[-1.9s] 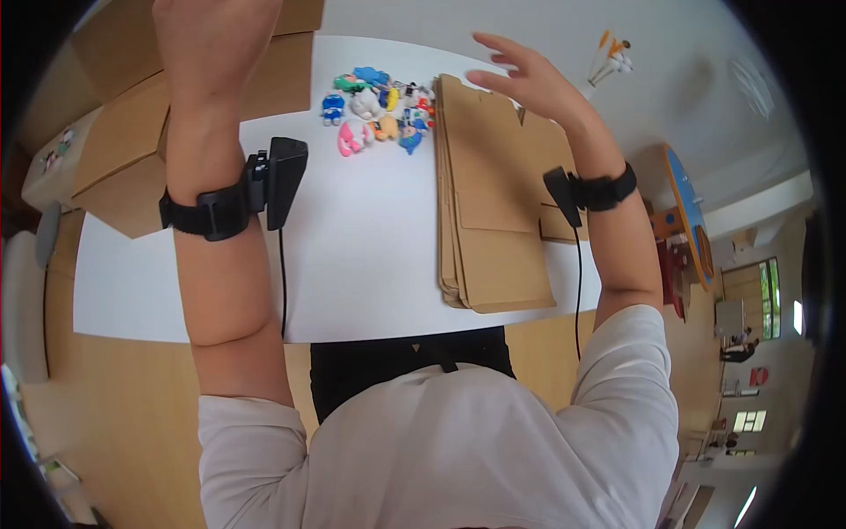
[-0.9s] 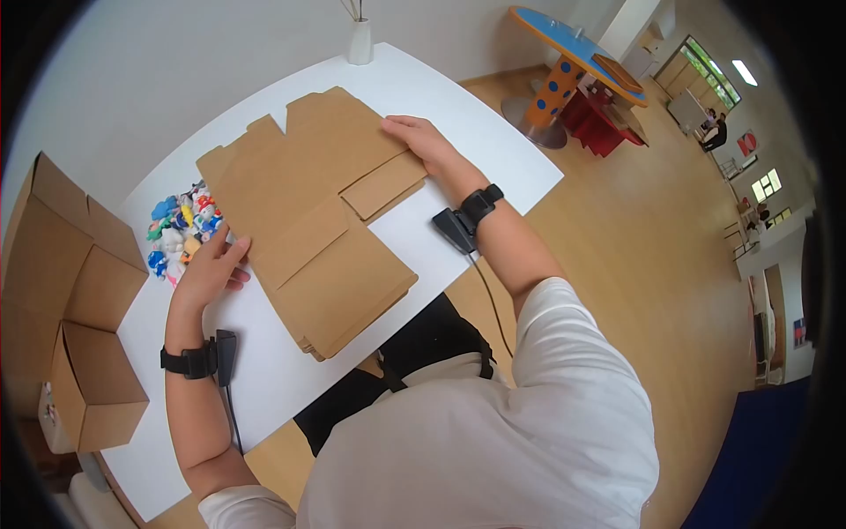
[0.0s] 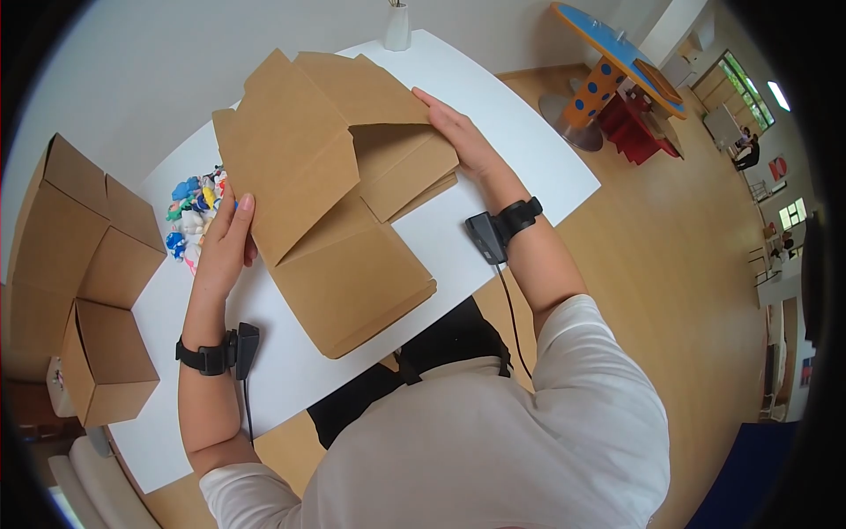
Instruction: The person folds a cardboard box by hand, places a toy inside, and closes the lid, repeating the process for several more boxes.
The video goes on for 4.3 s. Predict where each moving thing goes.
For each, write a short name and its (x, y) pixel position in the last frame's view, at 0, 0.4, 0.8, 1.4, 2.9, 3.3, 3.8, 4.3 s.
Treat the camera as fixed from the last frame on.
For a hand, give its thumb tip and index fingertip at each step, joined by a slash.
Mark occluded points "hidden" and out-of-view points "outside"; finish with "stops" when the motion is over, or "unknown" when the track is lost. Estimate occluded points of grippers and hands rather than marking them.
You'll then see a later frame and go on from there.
brown cardboard box: (330, 172) (324, 172) (321, 168) (328, 155) (307, 185) (290, 172) (301, 154) (287, 165)
left hand: (249, 193)/(240, 171) (250, 200)/(238, 178) (233, 191)/(255, 184) (238, 195)/(254, 183) (182, 185)/(180, 164) (157, 149)/(178, 130) (190, 157)/(192, 140) (152, 162)/(169, 136)
right hand: (428, 108)/(413, 96) (411, 140)/(409, 98) (412, 126)/(403, 99) (413, 115)/(403, 80) (374, 129)/(357, 89) (365, 104)/(350, 77) (380, 109)/(358, 91) (393, 99)/(362, 91)

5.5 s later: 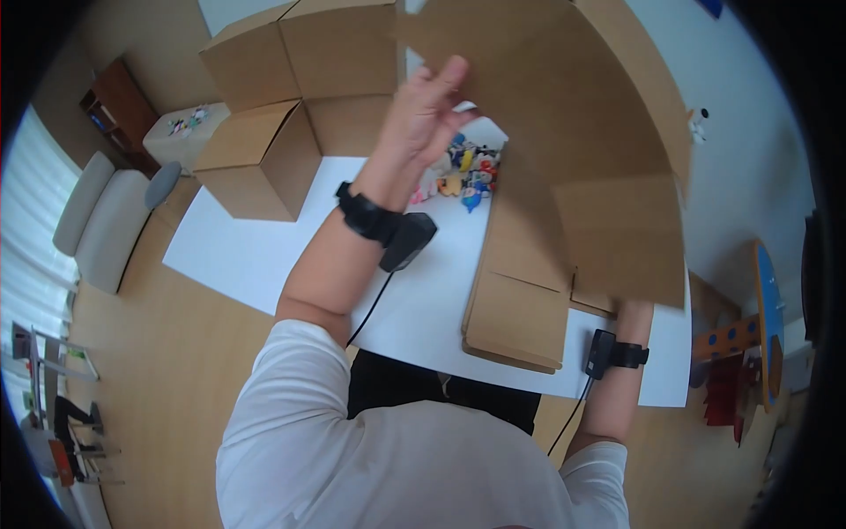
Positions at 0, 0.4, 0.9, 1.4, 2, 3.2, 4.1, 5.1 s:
brown cardboard box: (568, 132) (644, 159) (666, 193) (621, 190) (616, 196) (623, 207) (601, 204) (634, 247)
left hand: (452, 64)/(465, 62) (558, 175)/(572, 144) (574, 182)/(574, 157) (554, 147)/(533, 137) (541, 144)/(557, 107) (561, 232)/(595, 171) (555, 212)/(577, 173) (493, 218)/(545, 140)
right hand: (659, 240)/(648, 218) (736, 206)/(743, 170) (716, 168)/(727, 137) (699, 179)/(694, 151) (668, 189)/(680, 151) (653, 168)/(661, 136) (603, 182)/(610, 126) (707, 176)/(675, 162)

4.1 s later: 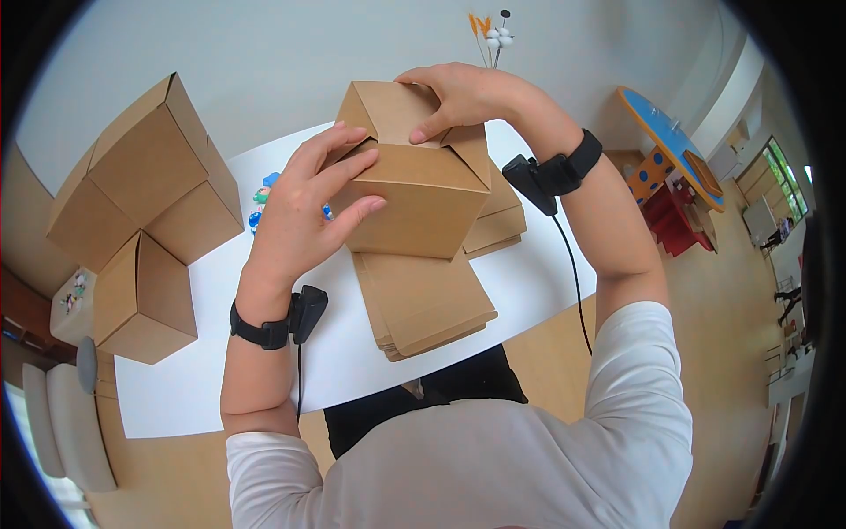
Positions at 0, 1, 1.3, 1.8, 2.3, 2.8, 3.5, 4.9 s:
brown cardboard box: (410, 169) (465, 185) (437, 199) (505, 193) (464, 179) (432, 195) (426, 197) (412, 201)
small peach-colored toy figure: hidden hidden hidden hidden (286, 201) (432, 198) hidden hidden
left hand: (376, 203)/(375, 155) (328, 244)/(334, 144) (329, 214)/(341, 160) (325, 229)/(322, 211) (294, 211)/(285, 190) (396, 141)/(362, 76) (353, 146)/(374, 133) (402, 235)/(385, 178)
right hand: (415, 143)/(400, 86) (511, 69)/(476, 78) (485, 161)/(493, 145) (502, 222)/(524, 212) (474, 218)/(492, 208) (493, 190)/(501, 155) (473, 143)/(456, 119) (445, 230)/(451, 179)

